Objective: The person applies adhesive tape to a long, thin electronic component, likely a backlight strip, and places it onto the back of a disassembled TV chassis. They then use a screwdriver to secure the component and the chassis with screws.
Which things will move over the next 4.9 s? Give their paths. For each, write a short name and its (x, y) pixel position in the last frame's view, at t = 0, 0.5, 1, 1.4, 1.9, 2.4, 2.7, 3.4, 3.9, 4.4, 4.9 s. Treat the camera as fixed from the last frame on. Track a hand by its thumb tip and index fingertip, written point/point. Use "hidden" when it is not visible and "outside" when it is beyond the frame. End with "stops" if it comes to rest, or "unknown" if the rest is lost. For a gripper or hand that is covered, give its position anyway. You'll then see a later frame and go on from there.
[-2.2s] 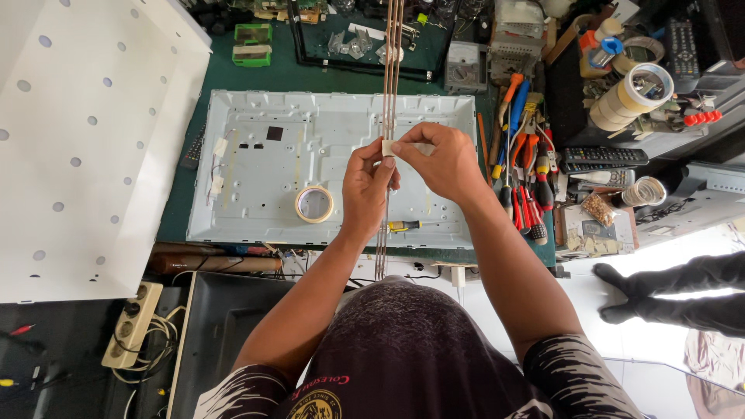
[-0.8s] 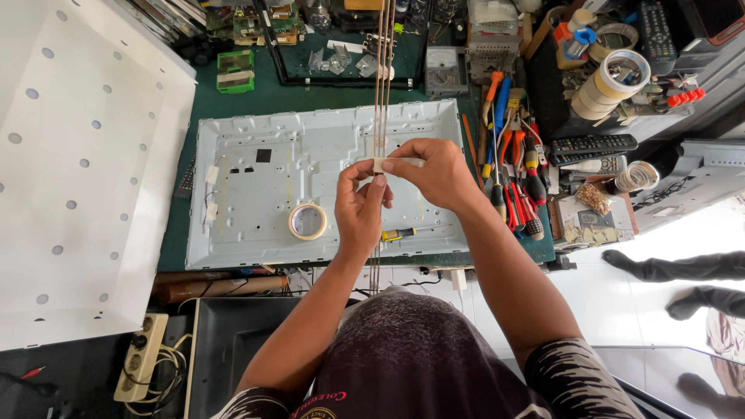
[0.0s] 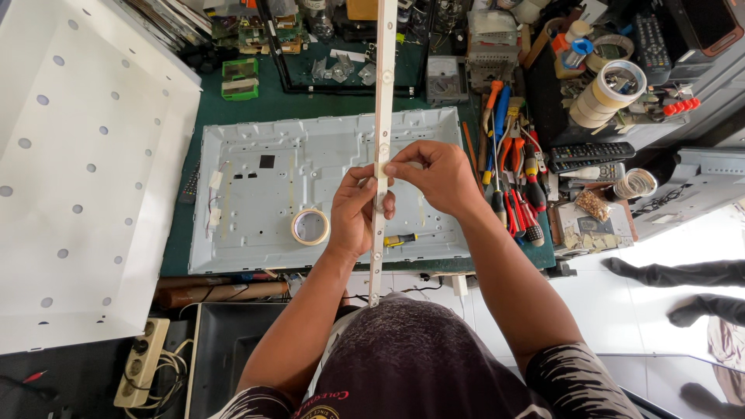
bundle of LED backlight strips: (382, 154) (375, 163) (377, 162) (373, 161) (377, 164) (378, 171) (379, 179) (316, 165) (325, 169) (344, 165) (373, 182)
piece of masking tape: (383, 170) (376, 175) (379, 175) (376, 175) (380, 177) (377, 187) (375, 199) (320, 172) (346, 190) hidden hidden
left hand: (373, 180)/(376, 171) (368, 182)/(373, 174) (377, 192)/(379, 172) (372, 191)/(378, 173) (378, 198)/(384, 186) (371, 198)/(393, 194) (371, 199)/(393, 209) (318, 178)/(328, 163) (342, 188)/(339, 183) (336, 179)/(335, 176) (312, 252)/(317, 241)
right hand: (387, 172)/(391, 168) (382, 178)/(387, 167) (376, 179)/(387, 166) (385, 176)/(393, 163) (376, 183)/(389, 168) (369, 195)/(377, 174) (366, 205)/(362, 193) (364, 246)/(367, 219) (379, 246)/(380, 237) (385, 240)/(396, 232) (389, 253)/(402, 244)

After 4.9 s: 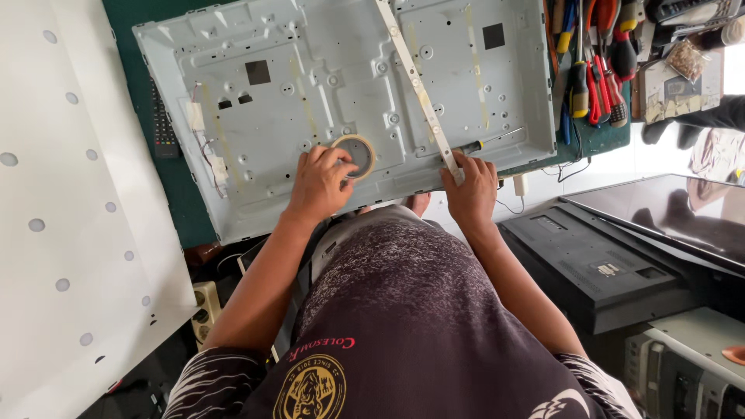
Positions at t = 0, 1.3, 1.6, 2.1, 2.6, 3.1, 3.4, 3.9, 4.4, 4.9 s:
bundle of LED backlight strips: (413, 77) (436, 103) stops
roll of masking tape: (353, 157) (436, 209) (446, 206) (479, 202) (498, 253) (442, 251) (436, 249) (459, 242) (473, 234) (375, 168)
red-handled scissors: (597, 93) (597, 93) (597, 93) (597, 93) (597, 93) (597, 93) (593, 81) (592, 179) (512, 211) (596, 93)
left hand: (350, 183)/(352, 168) (428, 239)/(420, 212) (450, 214)/(426, 188) (472, 203)/(459, 177) (481, 223)/(484, 199) (428, 226)/(409, 195) (425, 221)/(404, 189) (457, 221)/(433, 178) (479, 221)/(471, 175) (375, 169)/(376, 125)
right hand: (443, 168)/(457, 155) (447, 189)/(451, 190) (465, 171)/(470, 171) (517, 135)/(519, 139) (520, 147)/(526, 137) (566, 91)/(587, 79) (576, 88)/(584, 83) (573, 183)/(569, 155) (511, 207)/(500, 193) (586, 103)/(594, 93)

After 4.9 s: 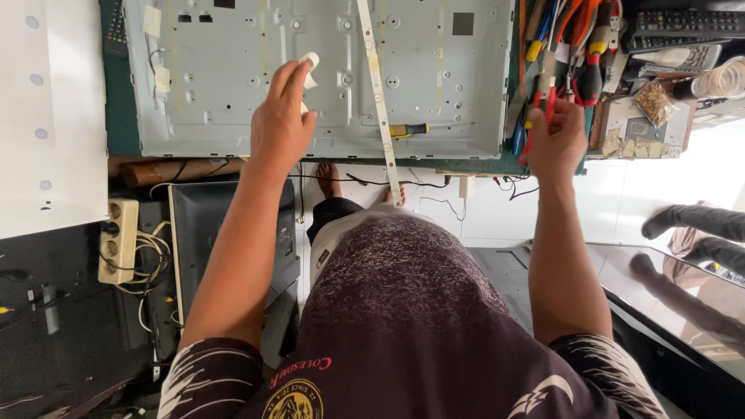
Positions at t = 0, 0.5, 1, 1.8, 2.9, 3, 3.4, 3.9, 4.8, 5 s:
bundle of LED backlight strips: (374, 64) (374, 64) (374, 64) (372, 58) outside outside outside outside outside outside
piece of masking tape: hidden hidden hidden hidden outside outside outside outside (413, 13) (419, 11)
piece of masking tape: (309, 63) (386, 155) (419, 197) (481, 184) outside outside outside hidden hidden hidden
left hand: (306, 116)/(310, 67) (382, 176)/(389, 141) (414, 225)/(427, 183) (383, 108)/(387, 107) unknown
right hand: (535, 113)/(545, 106) (527, 96)/(552, 79) (431, 194)/(413, 176) (485, 191)/(485, 180) outside outside unknown

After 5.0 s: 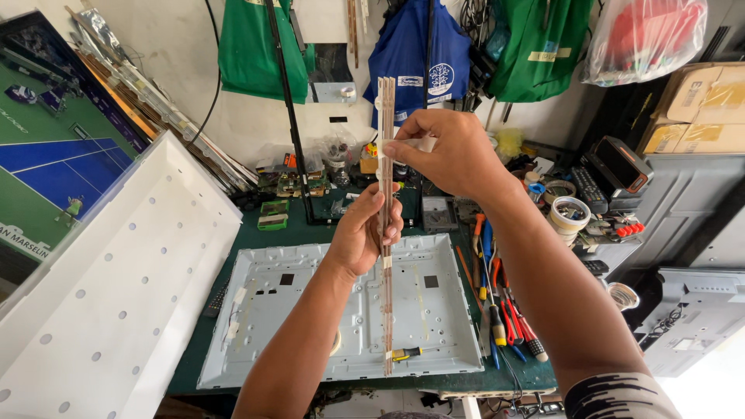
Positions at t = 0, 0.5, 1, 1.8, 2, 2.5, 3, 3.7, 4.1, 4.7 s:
bundle of LED backlight strips: (387, 244) (384, 238) (383, 247) (388, 257) (387, 267) (379, 275) (384, 272) (375, 280) (384, 269) (344, 266)
piece of masking tape: (388, 262) (386, 264) (383, 267) (387, 285) (388, 289) (380, 303) (376, 306) (371, 310) (379, 293) (350, 274)
piece of masking tape: (385, 149) (411, 149) (398, 155) (393, 166) (392, 170) (380, 184) (385, 181) (389, 187) (392, 182) (282, 178)
left hand: (380, 196)/(398, 185) (389, 200)/(391, 185) (378, 204)/(393, 191) (378, 209)/(407, 210) (376, 212)/(405, 220) (373, 222)/(394, 244) (375, 223)/(396, 236) (376, 222)/(397, 257) (376, 219)/(401, 245) (290, 213)/(325, 228)
right hand: (391, 147)/(398, 143) (392, 153)/(406, 143) (397, 154)/(399, 147) (395, 167)/(400, 153) (390, 172)/(396, 156) (380, 188)/(383, 165) (392, 187)/(391, 155) (377, 193)/(383, 167) (385, 187)/(395, 174) (370, 298)/(367, 275)

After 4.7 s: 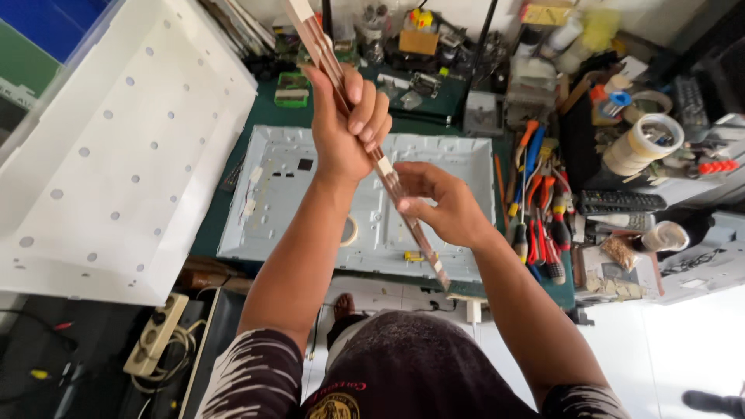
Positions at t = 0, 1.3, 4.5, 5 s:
bundle of LED backlight strips: (378, 157) (330, 213) hidden hidden
left hand: (311, 71)/(357, 99) (319, 205)/(322, 191) unknown
right hand: (401, 196)/(399, 166) (451, 284)/(458, 268) unknown

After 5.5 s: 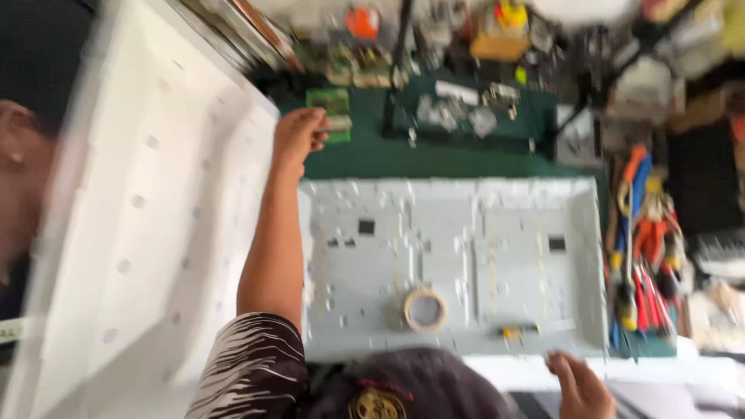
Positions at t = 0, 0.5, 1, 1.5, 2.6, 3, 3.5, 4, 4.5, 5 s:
roll of masking tape: (425, 310) (425, 310) (411, 263) (386, 136) hidden hidden hidden hidden hidden hidden
small yellow and black screwdriver: (523, 331) (523, 331) (523, 331) (523, 331) (593, 331) (636, 305) stops
left hand: (320, 114)/(320, 115) (390, 292)/(386, 283) (396, 275)/(387, 261) (368, 137)/(363, 142) (438, 366)/(441, 361) (448, 391)/(450, 379) (436, 415)/(432, 401) (411, 404)/(408, 392) (396, 411)/(393, 397) (391, 418)/(390, 403)
right hand: (557, 358)/(557, 353) (584, 354)/(584, 347) (620, 399)/(618, 391) (562, 378)/(557, 371) (586, 330)/(588, 329) (636, 299)/(628, 296) (604, 304)/(605, 306) (551, 300)/(556, 301) (534, 287)/(542, 285) (568, 322)/(574, 312)

